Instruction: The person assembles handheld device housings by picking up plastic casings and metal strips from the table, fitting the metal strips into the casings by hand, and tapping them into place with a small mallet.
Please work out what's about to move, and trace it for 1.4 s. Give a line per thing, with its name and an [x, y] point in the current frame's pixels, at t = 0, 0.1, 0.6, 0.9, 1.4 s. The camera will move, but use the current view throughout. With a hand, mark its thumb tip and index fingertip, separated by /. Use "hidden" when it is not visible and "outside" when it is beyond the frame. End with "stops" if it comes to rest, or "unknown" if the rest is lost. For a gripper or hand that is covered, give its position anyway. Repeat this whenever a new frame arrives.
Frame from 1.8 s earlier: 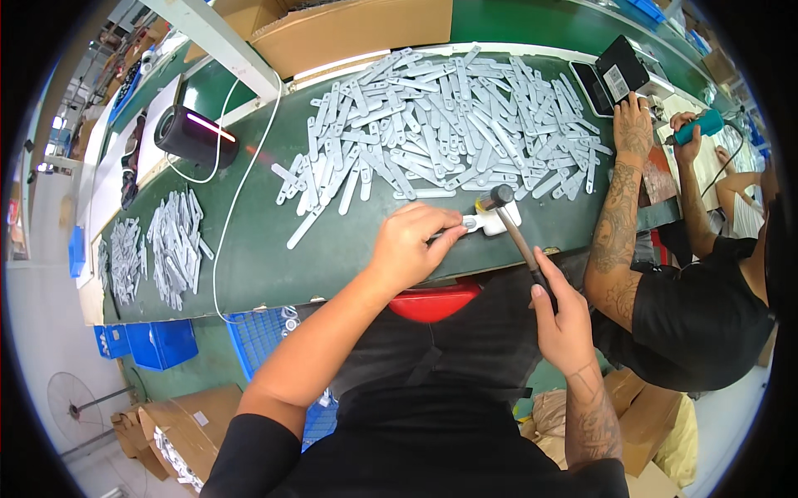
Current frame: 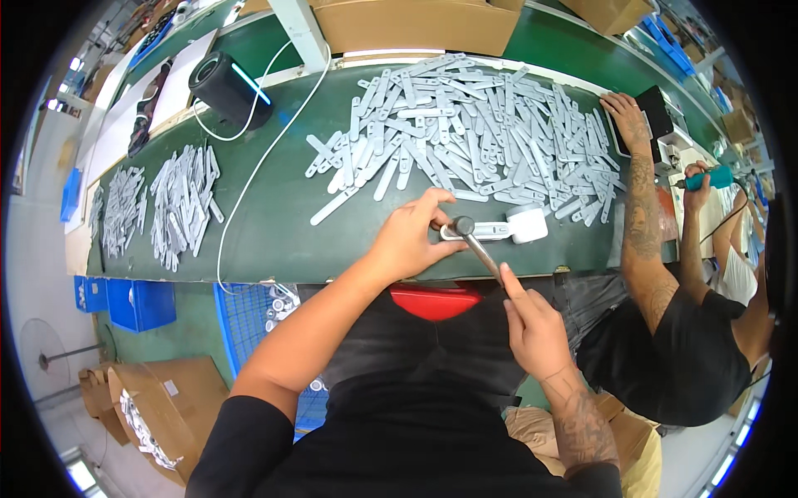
small mallet with yellow tip: [484, 256] [507, 256] [521, 264] [484, 212] [489, 206]
white plastic device casing: [499, 229] [501, 230] [258, 354] hidden hidden
left hand: [461, 248]/[449, 202] [461, 247]/[458, 203] [230, 326]/[235, 324] [274, 350]/[270, 347] [396, 391]/[402, 379]
right hand: [508, 307]/[506, 265] [520, 302]/[530, 258] [533, 282]/[550, 250] [516, 227]/[525, 221] [519, 220]/[531, 219]

